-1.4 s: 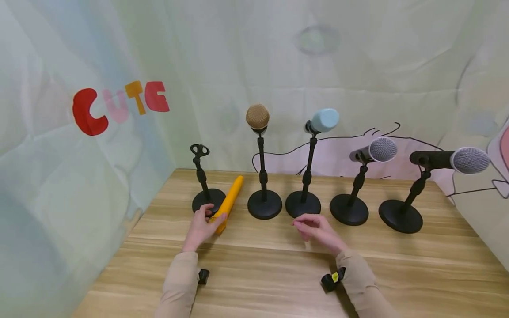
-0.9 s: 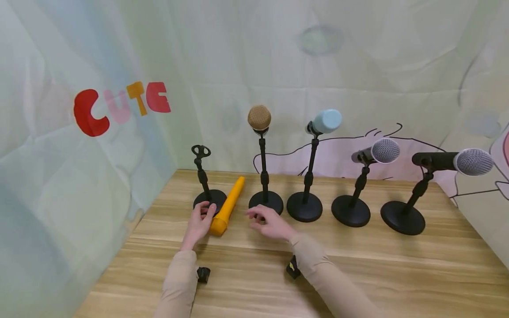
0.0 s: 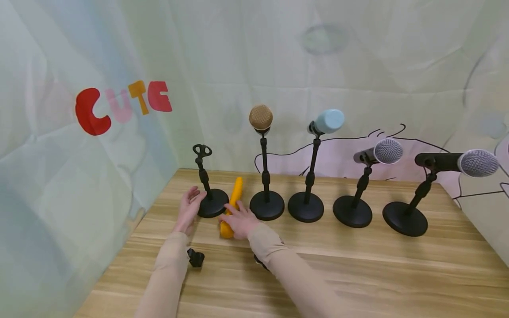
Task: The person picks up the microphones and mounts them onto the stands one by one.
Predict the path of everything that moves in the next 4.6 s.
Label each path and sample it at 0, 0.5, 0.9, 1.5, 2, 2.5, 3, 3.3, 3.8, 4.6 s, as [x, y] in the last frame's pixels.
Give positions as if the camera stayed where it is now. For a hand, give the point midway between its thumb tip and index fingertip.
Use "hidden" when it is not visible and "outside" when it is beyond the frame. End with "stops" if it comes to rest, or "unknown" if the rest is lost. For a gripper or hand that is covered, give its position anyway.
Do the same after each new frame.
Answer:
orange microphone: [232, 208] [232, 207] [242, 209] [269, 216] [282, 216] [289, 213] [308, 209] [316, 206] [327, 205] [343, 200]
black microphone stand: [206, 183] [206, 183] [206, 183] [205, 184] [206, 184] [208, 189] [219, 202] [231, 209] [254, 221] [299, 234]
left hand: [192, 188] [193, 187] [194, 183] [197, 183] [199, 183] [203, 188] [214, 196] [228, 205] [250, 220] [293, 233]
right hand: [219, 226] [222, 219] [228, 218] [258, 220] [276, 219] [286, 213] [309, 200] [321, 195] [334, 193] [343, 191]

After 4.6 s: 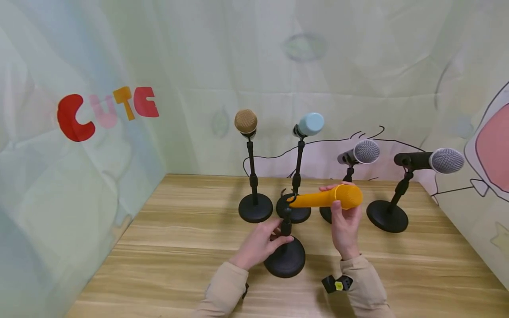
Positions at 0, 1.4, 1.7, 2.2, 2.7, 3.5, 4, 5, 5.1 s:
orange microphone: [326, 199] [299, 183] [300, 183] [300, 183] [301, 184] [300, 184] [302, 185] [307, 184] [306, 184]
left hand: [281, 234] [289, 228] [288, 228] [289, 228] [289, 228] [289, 228] [289, 228] [288, 207] [288, 208]
right hand: [326, 190] [281, 178] [277, 186] [281, 185] [281, 184] [281, 184] [280, 187] [286, 186] [285, 188]

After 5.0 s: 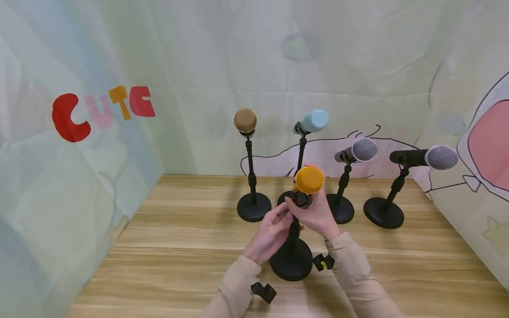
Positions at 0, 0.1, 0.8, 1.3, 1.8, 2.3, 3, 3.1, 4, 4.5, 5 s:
orange microphone: [306, 182] [306, 182] [305, 187] stops

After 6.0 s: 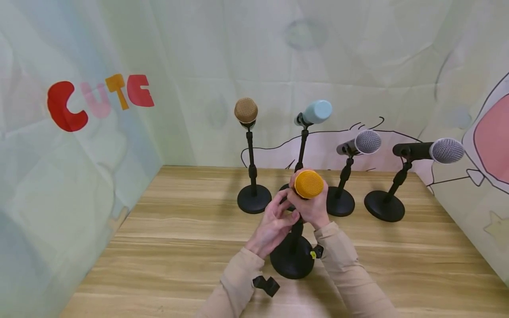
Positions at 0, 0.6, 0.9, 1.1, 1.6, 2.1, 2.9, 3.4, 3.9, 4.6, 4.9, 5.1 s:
left hand: [289, 201] [284, 200] [285, 199] [285, 199] [285, 203] [285, 207] [285, 217] [286, 231] [289, 246] stops
right hand: [281, 183] [280, 183] [278, 186] [278, 188] [275, 189] [284, 192] [298, 196] [302, 206] [291, 222] [286, 229] stops

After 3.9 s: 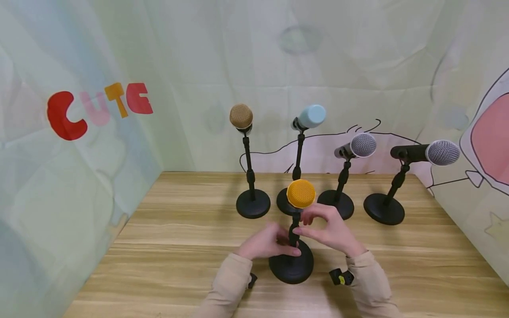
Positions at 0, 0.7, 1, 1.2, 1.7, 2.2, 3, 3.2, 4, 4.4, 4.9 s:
orange microphone: [301, 193] [301, 193] [301, 193] [301, 193] [301, 193] [301, 193] [301, 193] [301, 193] [300, 198] [299, 191] [302, 165]
right hand: [288, 226] [283, 233] [283, 233] [283, 233] [283, 233] [280, 232] [282, 232] [286, 232] [284, 228] [283, 220] [284, 199]

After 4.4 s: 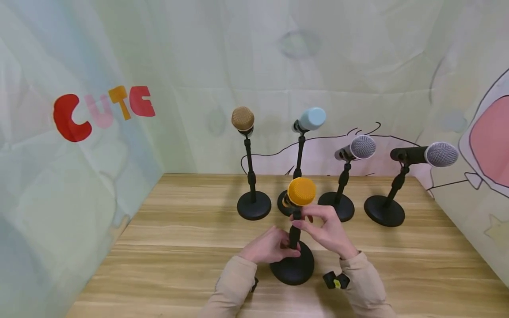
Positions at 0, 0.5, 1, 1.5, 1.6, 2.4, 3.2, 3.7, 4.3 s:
orange microphone: [300, 193] [302, 167] [300, 168] [302, 168] stops
black microphone stand: [294, 237] [295, 230] [295, 229] [295, 229] [295, 229] [294, 226] stops
left hand: [288, 253] [288, 253] [288, 253] [292, 243] [291, 235] [286, 228] [286, 245] stops
right hand: [283, 221] [285, 200] [284, 206] [286, 200] [286, 200] [286, 201] [281, 228] stops

